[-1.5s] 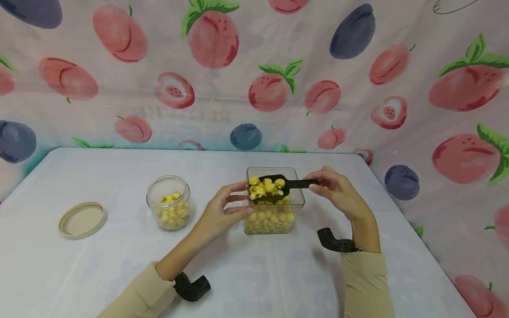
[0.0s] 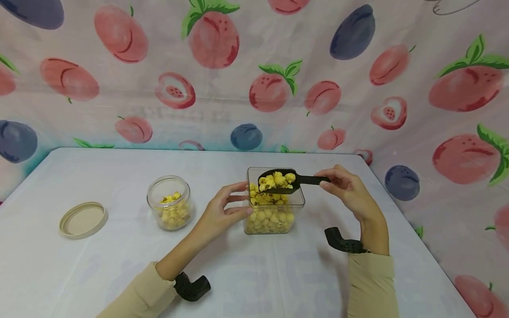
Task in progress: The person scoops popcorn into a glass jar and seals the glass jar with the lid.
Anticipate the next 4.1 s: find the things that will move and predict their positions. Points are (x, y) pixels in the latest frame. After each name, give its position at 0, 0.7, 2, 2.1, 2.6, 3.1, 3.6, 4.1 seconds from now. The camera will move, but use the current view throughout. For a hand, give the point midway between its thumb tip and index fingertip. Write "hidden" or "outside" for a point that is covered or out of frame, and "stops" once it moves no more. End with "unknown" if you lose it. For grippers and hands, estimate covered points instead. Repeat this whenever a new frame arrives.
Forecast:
black plastic scoop: (293, 180) (282, 175) (244, 174) (241, 174) (227, 177) (213, 181) (208, 185) (205, 186)
left hand: (251, 196) (249, 195) (181, 170) (175, 169) (161, 182) (160, 194) stops
right hand: (319, 180) (312, 174) (278, 175) (275, 175) (260, 177) (245, 183) (237, 188) (231, 188)

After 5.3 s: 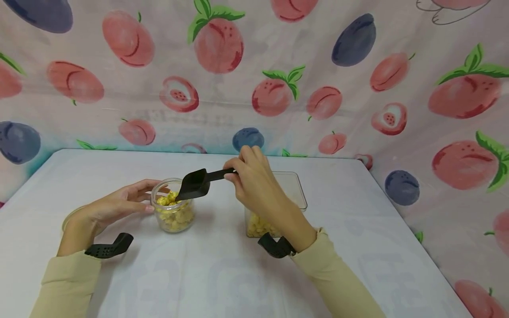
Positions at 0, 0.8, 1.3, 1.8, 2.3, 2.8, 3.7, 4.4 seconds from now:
black plastic scoop: (202, 182) (204, 182) (215, 177) (237, 171) (263, 168) (279, 167) (289, 172) (295, 173)
left hand: (163, 197) (164, 197) (163, 197) (163, 196) (162, 196) (163, 182) (218, 175) (247, 195)
right hand: (226, 173) (232, 177) (247, 175) (271, 172) (298, 171) (314, 172) (323, 173) (328, 159)

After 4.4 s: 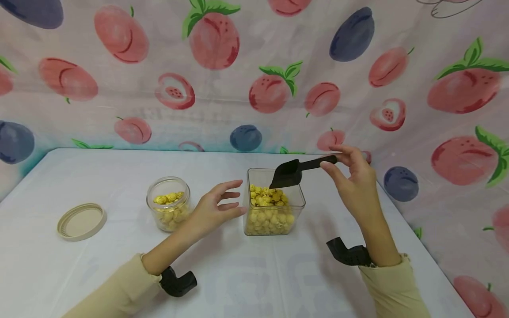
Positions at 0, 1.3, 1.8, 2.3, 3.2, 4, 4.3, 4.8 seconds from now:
black plastic scoop: (294, 171) (290, 190) (289, 193) (289, 193) (291, 195) (288, 193) (283, 196) (281, 196)
right hand: (327, 156) (287, 168) (292, 173) (299, 172) (316, 177) (318, 180) (313, 182) (308, 187)

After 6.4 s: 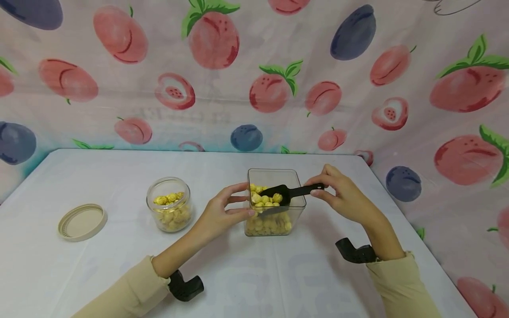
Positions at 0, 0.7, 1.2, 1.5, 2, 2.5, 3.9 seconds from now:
black plastic scoop: (285, 193) (277, 195) (282, 194) (283, 193) (285, 189) (284, 185) (244, 173)
right hand: (309, 191) (299, 192) (306, 192) (308, 192) (310, 190) (310, 186) (275, 173)

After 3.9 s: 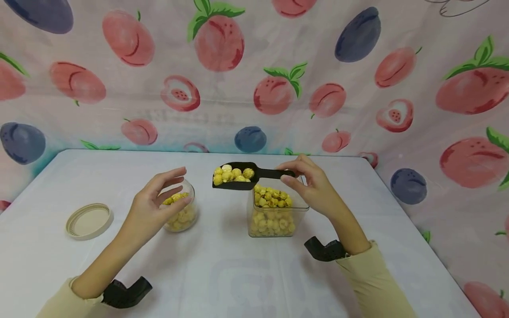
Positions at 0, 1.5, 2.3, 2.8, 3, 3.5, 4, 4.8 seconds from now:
black plastic scoop: (249, 175) (214, 178) (211, 178) (209, 176) (207, 177) (207, 177) (211, 172) (230, 166)
left hand: (190, 184) (165, 199) stops
right hand: (280, 176) (243, 175) (237, 173) (232, 169) (231, 168) (231, 168) (238, 166) (263, 165)

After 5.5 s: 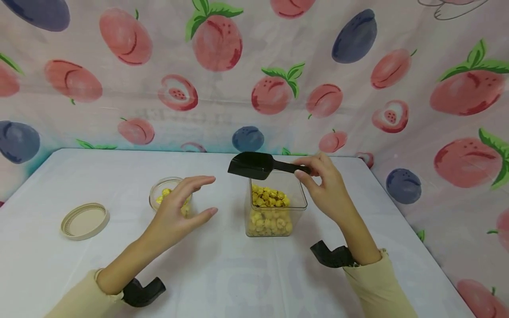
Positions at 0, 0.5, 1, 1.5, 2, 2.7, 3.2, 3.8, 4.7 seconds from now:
black plastic scoop: (262, 165) (283, 168) (293, 171) (296, 175) (292, 185) (289, 193) (290, 194) (286, 201) (281, 204)
left hand: (217, 195) (241, 191) (248, 192) (253, 195) stops
right hand: (295, 169) (315, 174) (324, 176) (327, 174) (316, 174) (305, 179) (305, 179) (301, 189) (290, 201)

